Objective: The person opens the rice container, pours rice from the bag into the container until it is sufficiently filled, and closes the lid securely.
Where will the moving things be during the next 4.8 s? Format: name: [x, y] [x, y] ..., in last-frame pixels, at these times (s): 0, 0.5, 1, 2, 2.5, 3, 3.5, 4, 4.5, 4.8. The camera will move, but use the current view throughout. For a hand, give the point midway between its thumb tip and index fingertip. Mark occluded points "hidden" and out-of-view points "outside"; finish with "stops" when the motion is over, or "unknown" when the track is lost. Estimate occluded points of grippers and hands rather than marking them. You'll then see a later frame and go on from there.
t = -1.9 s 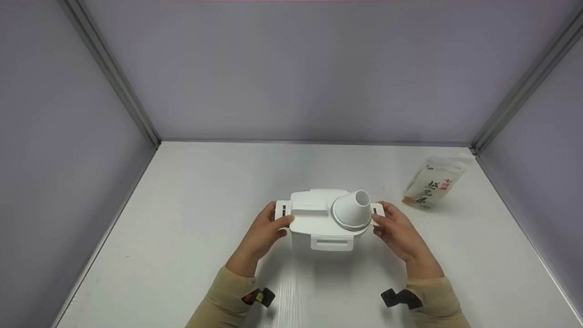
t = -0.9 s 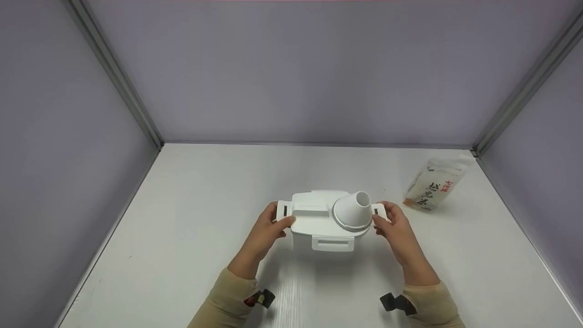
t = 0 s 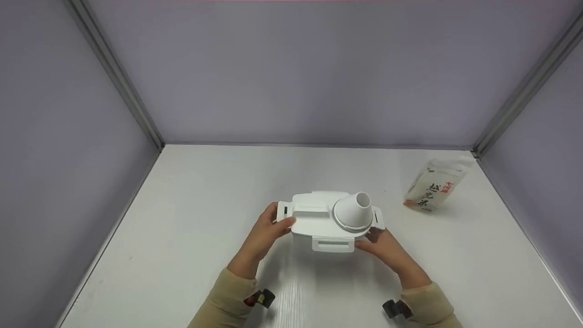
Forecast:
left hand: [291, 211] [291, 211] [290, 207] [319, 204] [319, 215] [320, 214] stops

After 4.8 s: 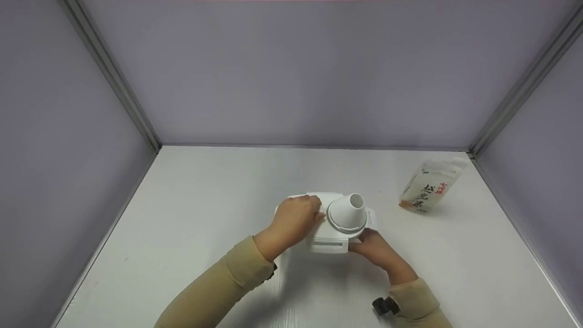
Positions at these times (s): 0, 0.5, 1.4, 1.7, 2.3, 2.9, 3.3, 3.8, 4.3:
white container lid with spout: [326, 218] [327, 211] [312, 204] [300, 201] [282, 201] [259, 198] [245, 201] [231, 203] [219, 206]
left hand: [317, 213] [316, 208] [299, 200] [290, 193] [272, 191] [247, 188] [234, 192] [220, 193] [206, 198]

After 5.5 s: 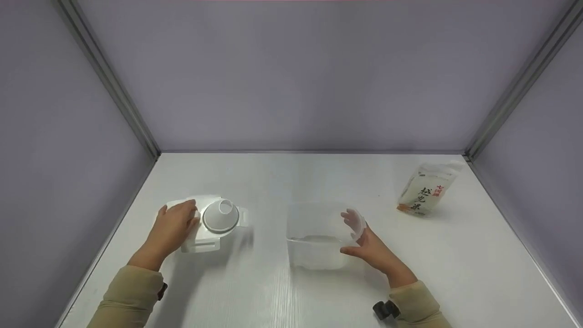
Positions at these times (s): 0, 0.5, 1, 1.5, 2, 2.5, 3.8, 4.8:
white container lid with spout: [207, 221] [210, 221] [212, 219] [213, 213] [211, 208] [213, 206] [219, 199] [221, 195]
left hand: [194, 211] [199, 210] [203, 211] [206, 205] [204, 203] [205, 201] [212, 194] [216, 197]

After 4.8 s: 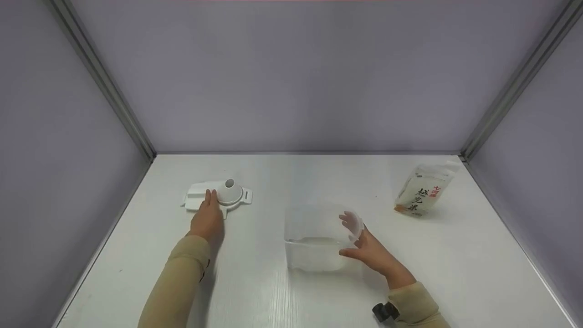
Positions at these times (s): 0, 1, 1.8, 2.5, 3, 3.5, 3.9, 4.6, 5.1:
left hand: [213, 199] [219, 210] [240, 221] [267, 230] [282, 225] [292, 223] stops

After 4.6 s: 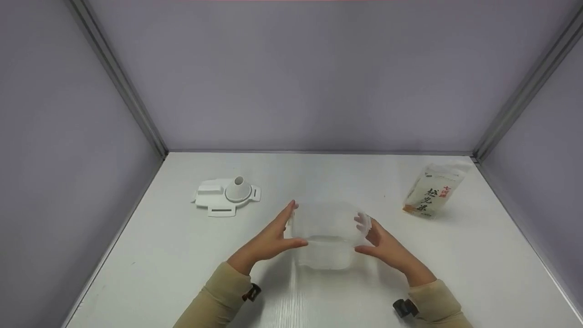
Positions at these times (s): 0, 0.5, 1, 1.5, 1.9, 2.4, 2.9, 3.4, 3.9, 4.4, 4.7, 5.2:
right hand: [357, 230] [392, 219] [428, 213] [447, 210] [447, 208] unknown

